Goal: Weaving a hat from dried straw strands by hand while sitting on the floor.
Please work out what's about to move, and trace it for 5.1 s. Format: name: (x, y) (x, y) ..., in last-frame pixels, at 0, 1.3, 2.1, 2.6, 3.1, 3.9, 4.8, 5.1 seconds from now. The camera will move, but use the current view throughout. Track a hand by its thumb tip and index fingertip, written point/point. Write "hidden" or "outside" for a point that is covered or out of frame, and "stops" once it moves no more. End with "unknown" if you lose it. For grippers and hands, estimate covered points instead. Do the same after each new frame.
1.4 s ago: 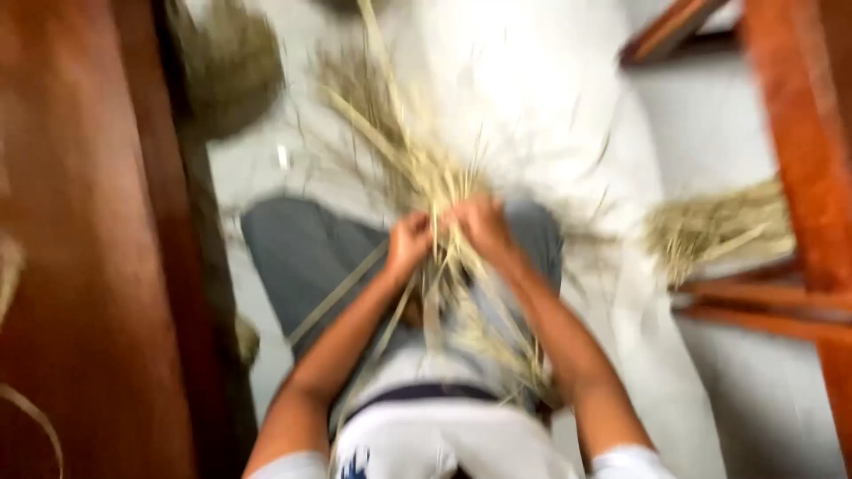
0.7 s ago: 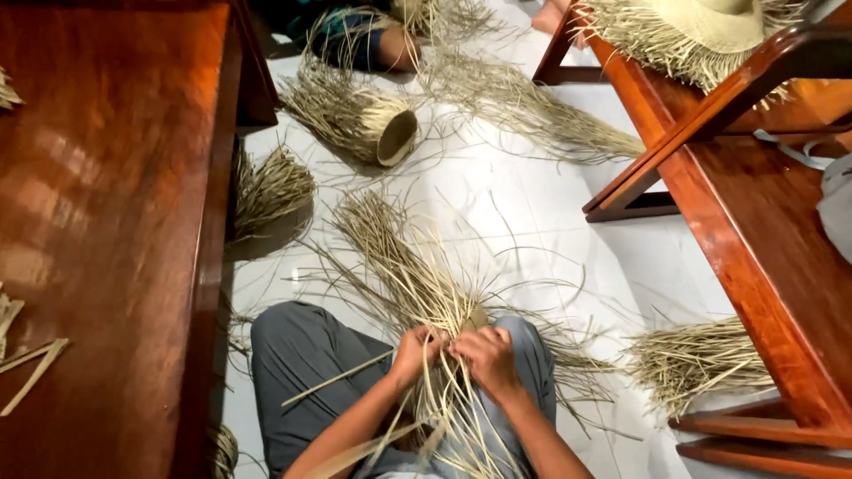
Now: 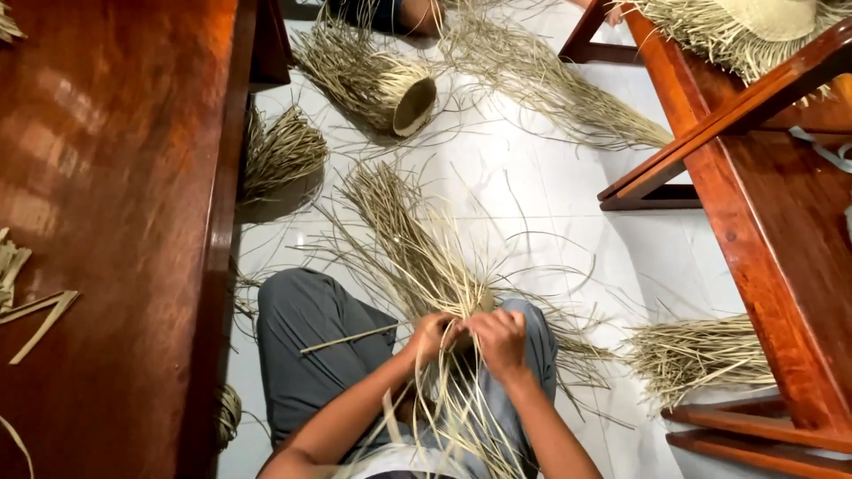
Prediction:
partly woven straw hat with long loose strands: (457, 303) (462, 302) (462, 309) (459, 300) (466, 309) (470, 292) (463, 294) (469, 303)
left hand: (461, 324)/(461, 325) (469, 335)/(463, 332) (470, 334)/(468, 337) (460, 306)/(463, 307) (456, 293)/(462, 307) (479, 299)/(461, 318) (467, 318)/(460, 308) (473, 308)/(479, 304)
right hand: (467, 324)/(466, 325) (477, 335)/(469, 332) (481, 324)/(480, 320) (443, 367)/(456, 318) (454, 381)/(462, 337) (526, 332)/(538, 304) (475, 321)/(477, 319) (406, 360)/(395, 358)

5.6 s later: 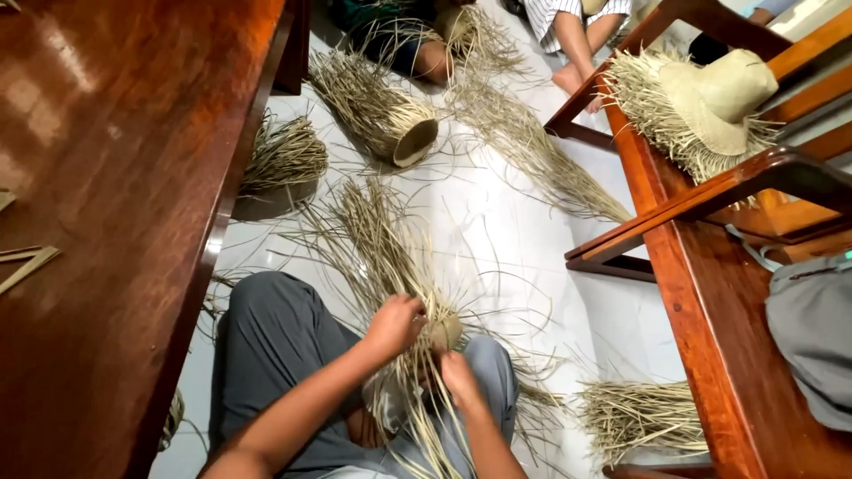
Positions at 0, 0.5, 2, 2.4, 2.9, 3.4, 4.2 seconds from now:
left hand: (421, 322)/(420, 314) (414, 336)/(410, 333) (404, 341)/(404, 347) (413, 352)/(416, 355) (412, 347)/(413, 343) (413, 346)/(416, 347) (419, 346)/(421, 341)
right hand: (439, 347)/(424, 360) (427, 356)/(416, 353) (441, 353)/(441, 352) (419, 344)/(422, 339) (415, 345)/(423, 346) (420, 356)/(416, 352) (421, 339)/(427, 332)

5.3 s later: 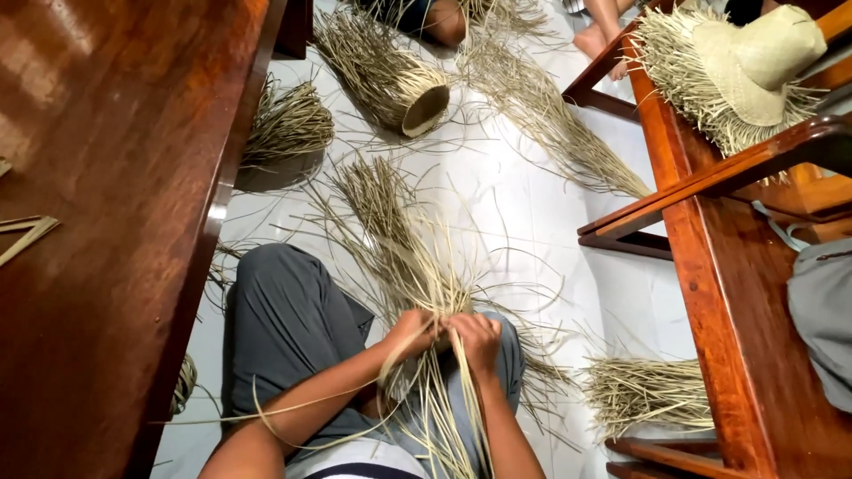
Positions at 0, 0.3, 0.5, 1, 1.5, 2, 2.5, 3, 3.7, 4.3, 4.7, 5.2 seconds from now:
left hand: (439, 331)/(436, 332) (438, 330)/(436, 329) (438, 333)/(433, 336) (442, 327)/(439, 334) (439, 329)/(439, 327) (441, 334)/(439, 330) (441, 327)/(440, 339) (439, 329)/(442, 325) (438, 325)/(438, 324) (423, 314)/(425, 311) (437, 288)/(427, 305) (383, 238)/(388, 265)
right hand: (446, 323)/(446, 321) (443, 333)/(445, 330) (446, 328)/(448, 325) (450, 336)/(446, 332) (445, 336)/(449, 334) (450, 324)/(451, 318) (449, 325)/(449, 324) (448, 326)/(446, 320) (452, 330)/(451, 323) (437, 348)/(441, 329) (399, 344)/(411, 303) (559, 410)/(608, 403)

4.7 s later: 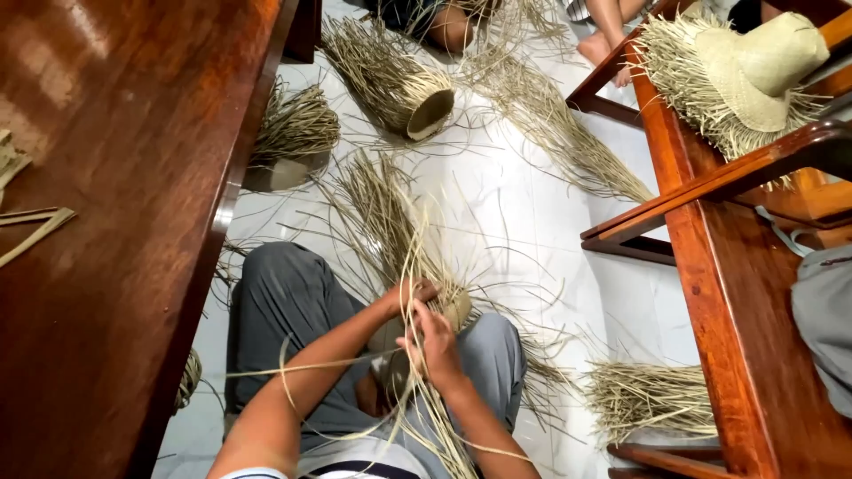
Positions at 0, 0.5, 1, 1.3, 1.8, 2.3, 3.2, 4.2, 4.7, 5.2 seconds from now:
partly woven straw hat with long loose strands: (439, 303) (432, 297) (438, 306) (432, 302) (422, 302) (422, 305) (428, 304) (426, 309) stops
left hand: (438, 288)/(428, 304) (385, 238)/(390, 265) (439, 314)/(425, 328) (439, 322)/(420, 323) (432, 322)/(423, 319) (428, 314)/(417, 306) (421, 305)/(415, 301) (401, 332)/(406, 331) (404, 325)/(404, 325) (402, 324)/(403, 325)
right hand: (401, 341)/(413, 301) (558, 409)/(607, 402) (473, 336)/(475, 325) (439, 322)/(438, 316) (435, 320)/(432, 309) (435, 322)/(436, 319) (440, 328)/(439, 339) (418, 336)/(412, 342) (441, 336)/(451, 326) (468, 320)/(471, 311)

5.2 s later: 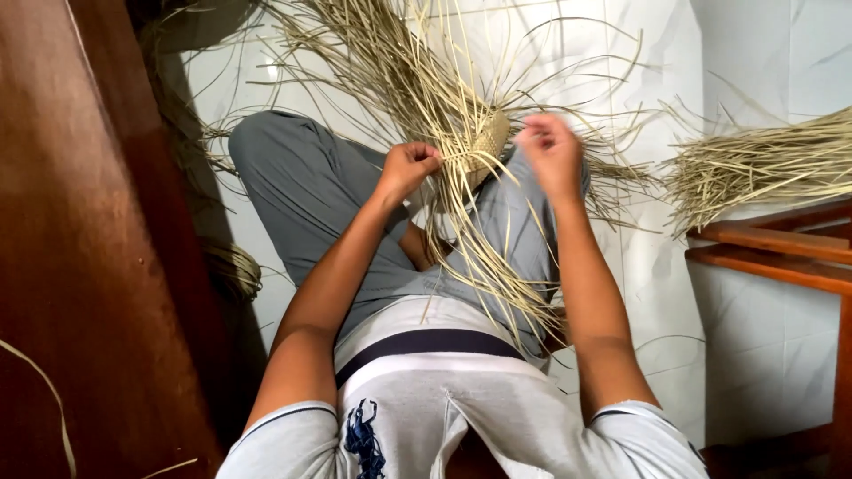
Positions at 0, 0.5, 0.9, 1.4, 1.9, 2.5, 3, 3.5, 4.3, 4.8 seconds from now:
left hand: (441, 163)/(443, 162) (452, 169)/(454, 168) (451, 162)/(450, 156) (447, 167)/(449, 163) (448, 164)/(450, 163) (451, 163)/(454, 159) (460, 166)/(462, 160) stops
right hand: (522, 135)/(524, 122) (459, 158)/(459, 153) (459, 157)/(464, 155) (459, 173)/(460, 167) (459, 169)/(458, 165) (461, 159)/(465, 153) (464, 152)/(465, 147) (471, 154)/(474, 148) (469, 165)/(473, 169) (469, 173)/(472, 171)

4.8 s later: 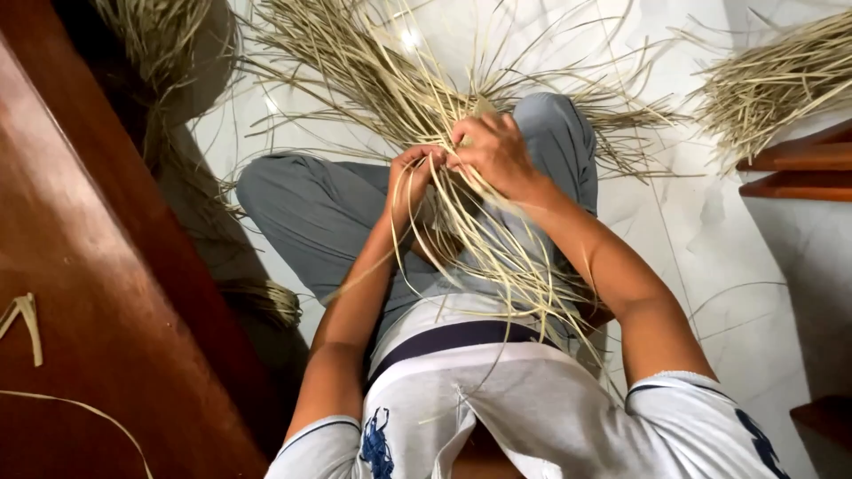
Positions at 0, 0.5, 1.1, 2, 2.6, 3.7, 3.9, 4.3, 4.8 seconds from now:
left hand: (441, 154)/(442, 156) (452, 158)/(442, 150) (454, 156)/(453, 155) (458, 169)/(456, 168) (456, 164)/(451, 162) (331, 96)/(363, 105) (417, 121)/(422, 141) (459, 147)/(452, 147) (448, 141)/(437, 131)
right hand: (452, 163)/(454, 161) (454, 155)/(458, 158) (459, 155)/(460, 154) (457, 139)/(459, 146) (461, 146)/(465, 145) (699, 203)/(774, 162) (560, 154)/(614, 108) (456, 136)/(456, 136) (438, 163)/(441, 155)

